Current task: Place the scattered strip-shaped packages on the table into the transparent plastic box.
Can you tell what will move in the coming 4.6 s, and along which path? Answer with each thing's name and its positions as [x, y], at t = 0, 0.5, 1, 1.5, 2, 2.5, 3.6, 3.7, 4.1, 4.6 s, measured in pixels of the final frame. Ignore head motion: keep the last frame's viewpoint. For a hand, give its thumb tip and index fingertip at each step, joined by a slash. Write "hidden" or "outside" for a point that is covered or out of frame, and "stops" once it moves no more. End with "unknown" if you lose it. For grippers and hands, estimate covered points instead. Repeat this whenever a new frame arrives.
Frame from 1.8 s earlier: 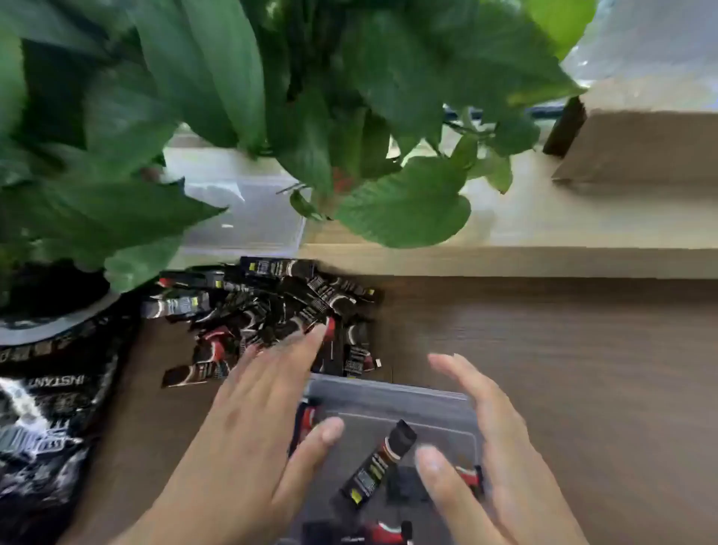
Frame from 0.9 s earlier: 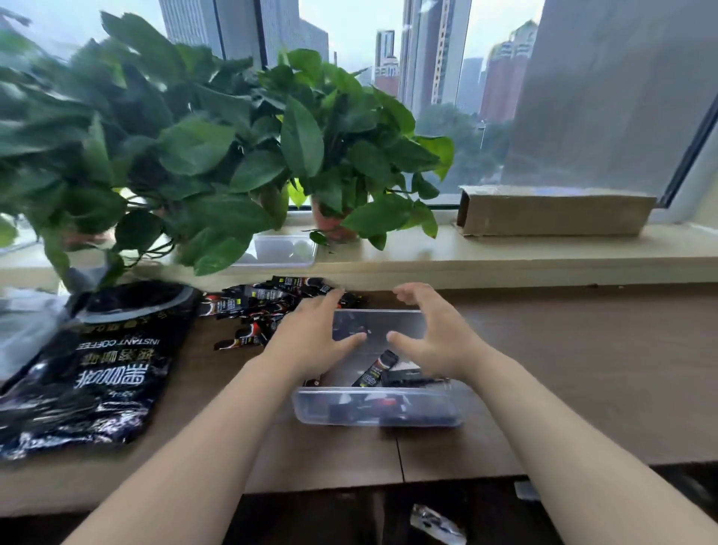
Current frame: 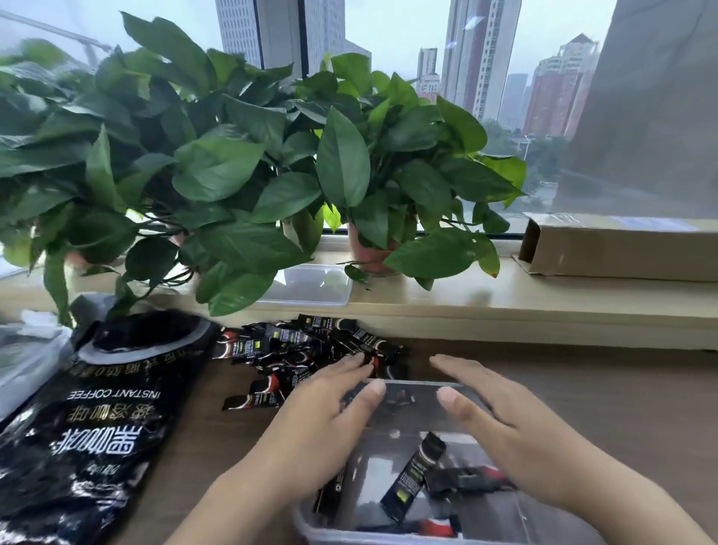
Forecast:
pair of black coffee sachets: hidden hidden [331, 361] [335, 336] [314, 314] [391, 415] [373, 466] stops
pair of black coffee sachets: hidden hidden hidden [390, 349] [414, 342] [411, 347] [468, 331] [464, 352] [420, 442] [404, 473]
fanned bunch of black coffee sachets: hidden hidden hidden hidden hidden hidden hidden hidden [278, 342] [297, 328]
left hand: [379, 377]/[376, 348] [346, 366]/[350, 348] [356, 373]/[352, 347] [331, 347]/[341, 331] [323, 322]/[317, 320] [375, 417]/[373, 387] [270, 353]/[282, 335] [272, 362]/[282, 331] [282, 357]/[291, 336] [293, 343]/[306, 335]
right hand: [440, 387]/[422, 346] [489, 331]/[454, 329] [429, 342]/[426, 334] [407, 360]/[403, 343] [433, 341]/[431, 336] [433, 345]/[432, 335] [508, 334]/[498, 321] [513, 352]/[501, 334] [456, 419]/[445, 405] [433, 440]/[423, 436]

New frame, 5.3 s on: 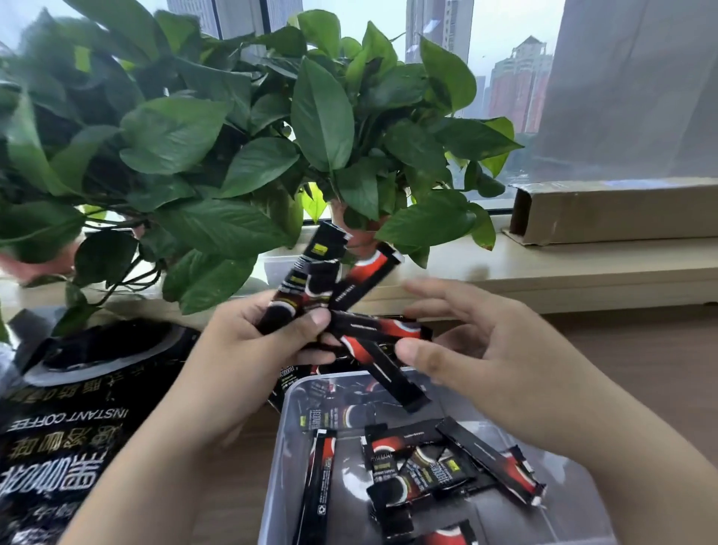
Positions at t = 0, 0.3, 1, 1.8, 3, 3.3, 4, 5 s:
fanned bunch of black coffee sachets: [331, 301] [344, 304] [404, 461] [417, 461] [417, 461] [417, 461] [417, 461] hidden
small bunch of black-red coffee sachets: hidden hidden hidden hidden [295, 314] [350, 313] [411, 457] [411, 457]
left hand: [319, 322]/[328, 321] [342, 336]/[351, 338] [383, 423]/[393, 376] [255, 377]/[248, 324] [293, 322]/[289, 286] [337, 336]/[319, 292] [320, 313]/[331, 321] [416, 423]/[429, 384]
right hand: [400, 351]/[395, 282] [425, 351]/[422, 365] [464, 384]/[446, 313] [474, 345]/[469, 330] [445, 333]/[437, 326] [445, 333]/[437, 328] [448, 326]/[440, 321] [447, 324]/[445, 320]

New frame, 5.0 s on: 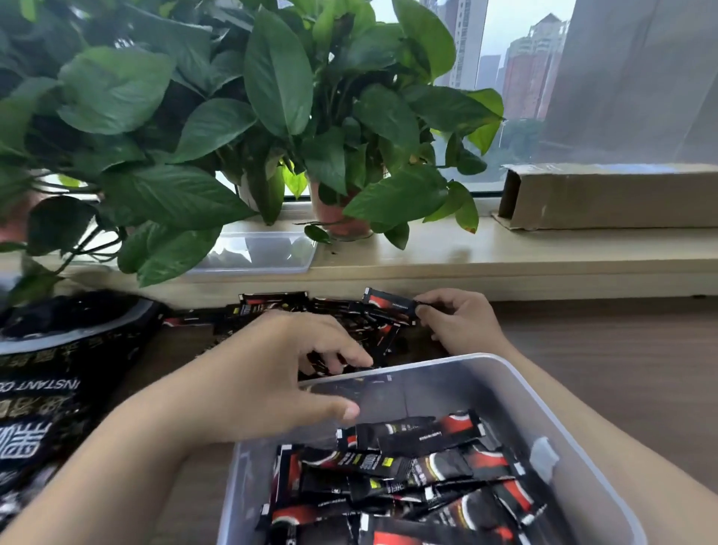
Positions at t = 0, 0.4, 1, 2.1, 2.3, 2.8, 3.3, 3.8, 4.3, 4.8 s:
single black-red coffee sachet: [398, 303] [406, 281] [403, 499] [403, 499] [403, 499] hidden hidden hidden hidden hidden
bunch of black-red coffee sachets: hidden hidden hidden [273, 283] [299, 278] [419, 481] stops
few black coffee sachets: hidden hidden hidden [396, 293] [402, 289] [420, 301] [422, 372] [429, 413] stops
bunch of black coffee sachets: hidden hidden hidden hidden hidden hidden [236, 323] [264, 304] [308, 283] [349, 377]
left hand: [360, 406]/[378, 366] [322, 321]/[316, 326] [285, 397]/[289, 375] [262, 285]/[273, 281] [285, 281]/[290, 269] [253, 329]/[252, 309] [251, 338]/[248, 314] [239, 313]/[254, 308] [268, 290]/[276, 274] [382, 336]/[369, 326]
right hand: [418, 307]/[414, 302] [431, 287]/[423, 283] [426, 281]/[423, 281] [410, 312]/[406, 300] [415, 308]/[411, 296] [424, 295]/[419, 286] [467, 383]/[427, 358] [458, 266]/[451, 290] [440, 303]/[437, 321] [436, 306]/[434, 324]

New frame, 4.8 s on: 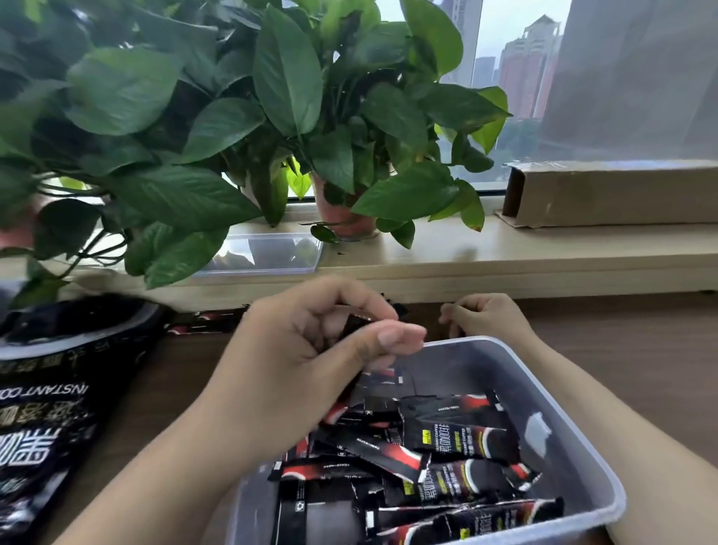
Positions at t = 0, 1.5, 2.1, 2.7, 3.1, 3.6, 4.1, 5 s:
bunch of black coffee sachets: [365, 376] [415, 443] hidden hidden hidden hidden hidden hidden
few black-red coffee sachets: hidden [285, 302] [387, 481] stops
black coffee sachets with yellow label: hidden [401, 306] [403, 302] [467, 368] [474, 468] stops
small bunch of black coffee sachets: hidden hidden hidden hidden hidden [388, 324] [398, 324] [449, 339]
handful of black coffee sachets: hidden hidden hidden hidden hidden [282, 326] [295, 326] [297, 311]
left hand: [403, 333]/[388, 323] [288, 306]/[294, 311] [303, 299]/[313, 300] [238, 335]/[243, 311] [231, 330]/[257, 314] [268, 336]/[267, 300] [266, 330]/[285, 319] [284, 321]/[287, 310]
right hand: [445, 305]/[443, 323] [422, 318]/[421, 314] [423, 313]/[423, 314] [519, 357]/[480, 344] [452, 270]/[450, 275] [389, 338]/[385, 300] [411, 318]/[407, 315] [480, 324]/[462, 335]

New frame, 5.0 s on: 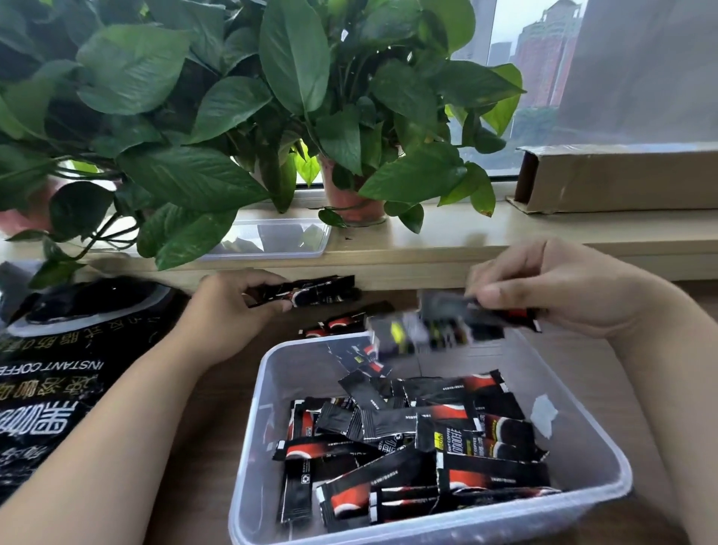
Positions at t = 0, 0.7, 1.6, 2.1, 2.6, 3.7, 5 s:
small bunch of black coffee sachets: [454, 320] [438, 434] [438, 434] [438, 434] [438, 434] hidden hidden
handful of black coffee sachets: [303, 292] [409, 297] [416, 396] [416, 396] [416, 396] [416, 396] hidden
pair of black-red coffee sachets: hidden hidden hidden [401, 318] [418, 309] [487, 473] [487, 473]
stack of black coffee sachets: hidden hidden [350, 317] [342, 312] [339, 312] [318, 257] [486, 436]
left hand: [291, 303]/[293, 292] [369, 319]/[379, 293] [365, 380]/[367, 304] [350, 329]/[340, 293] [337, 328]/[336, 306] [302, 266]/[303, 256] [332, 330]/[341, 327]
right hand: [486, 300]/[467, 314] [469, 257]/[465, 273] [415, 349]/[402, 299] [410, 332]/[402, 302] [423, 318]/[421, 305] [477, 272]/[470, 283] [452, 297]/[444, 296]

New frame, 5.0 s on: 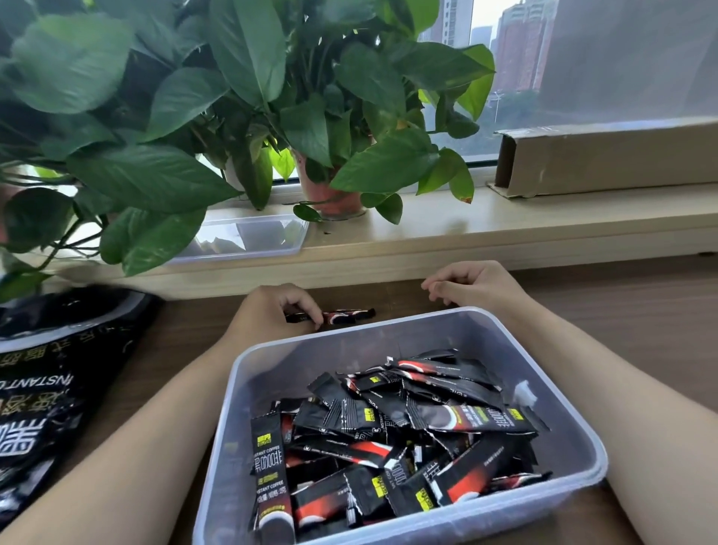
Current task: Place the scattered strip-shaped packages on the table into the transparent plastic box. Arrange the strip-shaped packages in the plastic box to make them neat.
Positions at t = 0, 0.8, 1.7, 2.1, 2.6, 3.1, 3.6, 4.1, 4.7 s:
black coffee sachet: [334, 317] [488, 358] [575, 525] [575, 525] [575, 525] [575, 525] hidden hidden hidden
black coffee sachet with white lettering: [270, 474] [270, 474] [270, 474] [270, 474] [270, 474] [270, 474] outside hidden hidden
left hand: [312, 328]/[321, 324] [476, 361]/[463, 362] [252, 372]/[284, 342] [247, 377]/[280, 331] [266, 387]/[294, 352] [211, 328]/[245, 308] [238, 392]/[273, 364] stops
right hand: [433, 286]/[424, 286] [439, 280]/[432, 284] [444, 271]/[435, 277] [476, 291]/[451, 286] [504, 371]/[475, 346] [479, 332]/[446, 287] [279, 502]/[235, 521] [317, 473]/[330, 501] [297, 479]/[294, 504]

